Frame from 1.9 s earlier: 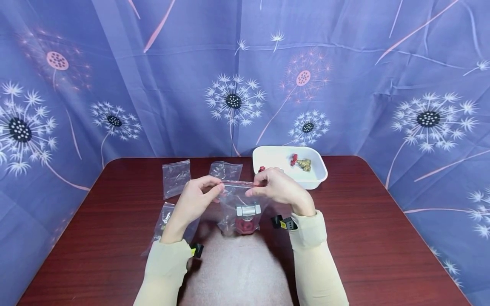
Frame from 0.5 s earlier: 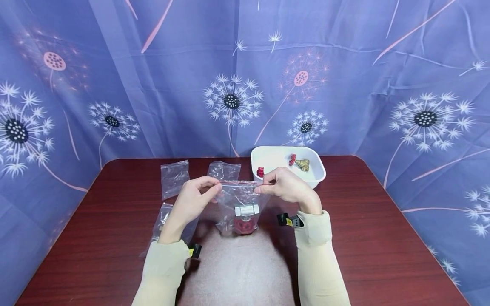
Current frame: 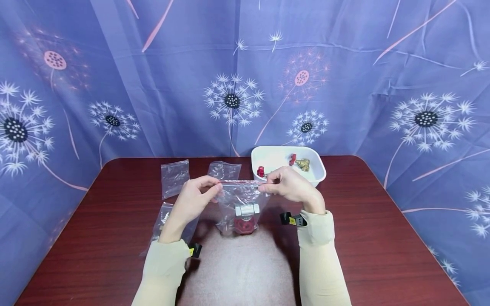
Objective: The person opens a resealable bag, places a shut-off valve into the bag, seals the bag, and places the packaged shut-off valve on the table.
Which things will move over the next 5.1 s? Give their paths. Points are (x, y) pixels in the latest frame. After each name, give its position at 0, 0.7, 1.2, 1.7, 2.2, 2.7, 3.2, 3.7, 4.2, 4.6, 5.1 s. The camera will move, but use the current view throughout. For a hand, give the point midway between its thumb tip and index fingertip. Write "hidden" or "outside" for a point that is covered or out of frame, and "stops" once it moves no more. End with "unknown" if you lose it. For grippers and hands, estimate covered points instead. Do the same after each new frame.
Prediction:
clear zip bag containing silver valve with red handle: (240, 209) (241, 209) (242, 208) (242, 208) (243, 209) (243, 209) (237, 226) (221, 236) (215, 240) stops
left hand: (223, 187) (223, 186) (223, 186) (226, 185) (237, 207) (238, 208) (230, 216) (213, 222) (208, 226) (208, 227) (202, 218)
right hand: (270, 192) (274, 192) (272, 189) (264, 182) (264, 198) (249, 210) (243, 222) (229, 230) (224, 235) (236, 238) (242, 240)

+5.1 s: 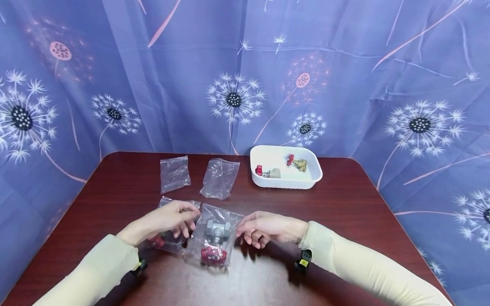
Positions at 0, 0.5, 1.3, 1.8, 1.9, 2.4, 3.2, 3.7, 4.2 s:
small clear zip bag: (175, 173) (175, 173) (176, 174) (179, 170) (183, 167) (207, 168) (224, 181) (227, 179) (235, 179)
left hand: (201, 214) (180, 185) (166, 180) (172, 174) (175, 171) (196, 170) (213, 179) (212, 170) (235, 179)
right hand: (240, 236) (238, 226) (230, 205) (232, 180) (231, 176) (236, 159) (241, 164) (243, 169) (242, 168)

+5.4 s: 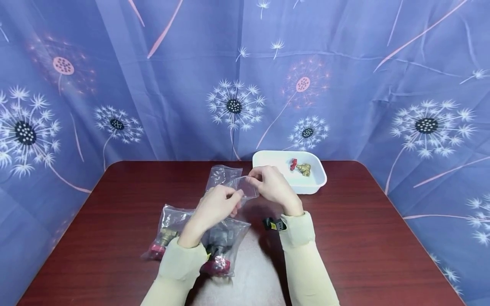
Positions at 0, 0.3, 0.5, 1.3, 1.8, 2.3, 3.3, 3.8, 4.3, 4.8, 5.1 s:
small clear zip bag: (241, 191) (236, 196) (237, 197) (246, 202) (248, 201) (246, 201) stops
brass valve with red handle: (302, 168) (302, 168) (302, 168) (302, 168) (302, 168) (301, 168) (301, 168) (300, 168) (293, 169) (286, 169) (287, 171)
left hand: (242, 200) (230, 186) (227, 188) (240, 199) (237, 205) stops
right hand: (249, 182) (248, 183) (249, 183) (254, 182) (263, 174) (288, 161) (302, 159) (301, 159) (298, 168) (291, 173) (293, 176)

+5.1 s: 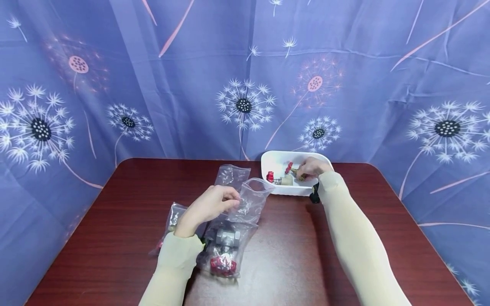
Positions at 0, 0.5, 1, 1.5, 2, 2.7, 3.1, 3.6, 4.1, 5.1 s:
small clear zip bag: (252, 201) (252, 201) (252, 201) (253, 201) (253, 201) (253, 198) (253, 200) (250, 205) (250, 210) (247, 209)
brass valve with red handle: (296, 173) (297, 173) (300, 170) (295, 156) (289, 150) (271, 172) (264, 179) (259, 189) (258, 191) (253, 203)
left hand: (242, 204) (242, 204) (242, 204) (243, 204) (243, 204) (244, 201) (245, 201) (247, 201) (255, 200) (257, 193)
right hand: (302, 177) (305, 175) (304, 168) (300, 153) (294, 148) (274, 169) (268, 178) (260, 189) (258, 191) (248, 192)

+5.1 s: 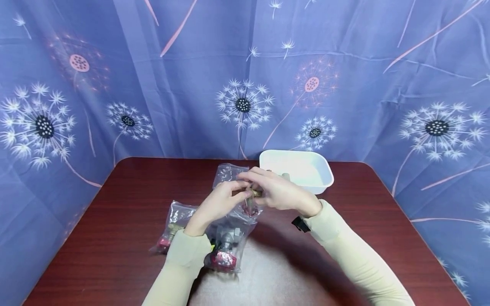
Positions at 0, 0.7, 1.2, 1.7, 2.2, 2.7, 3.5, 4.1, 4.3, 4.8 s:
small clear zip bag: (247, 206) (245, 199) (243, 199) (246, 201) (255, 205) stops
brass valve with red handle: (253, 199) (247, 204) (244, 203) (246, 204) (257, 209) stops
left hand: (256, 190) (247, 186) (244, 186) (241, 188) (241, 196) (245, 195) (254, 195) (250, 192) stops
right hand: (247, 189) (251, 185) (256, 195) (262, 198) (270, 195) (274, 194) (259, 195) (253, 193) (251, 194) (249, 194)

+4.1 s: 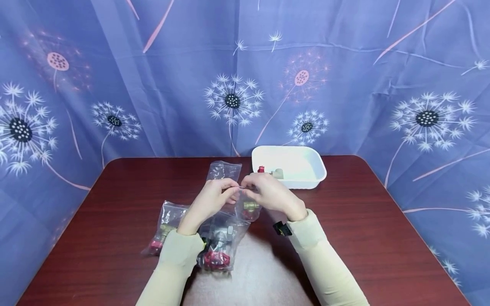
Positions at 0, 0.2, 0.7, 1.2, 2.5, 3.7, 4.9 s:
right hand: (245, 192) (243, 193) (241, 192) (243, 191) (248, 192) (250, 194) (254, 196)

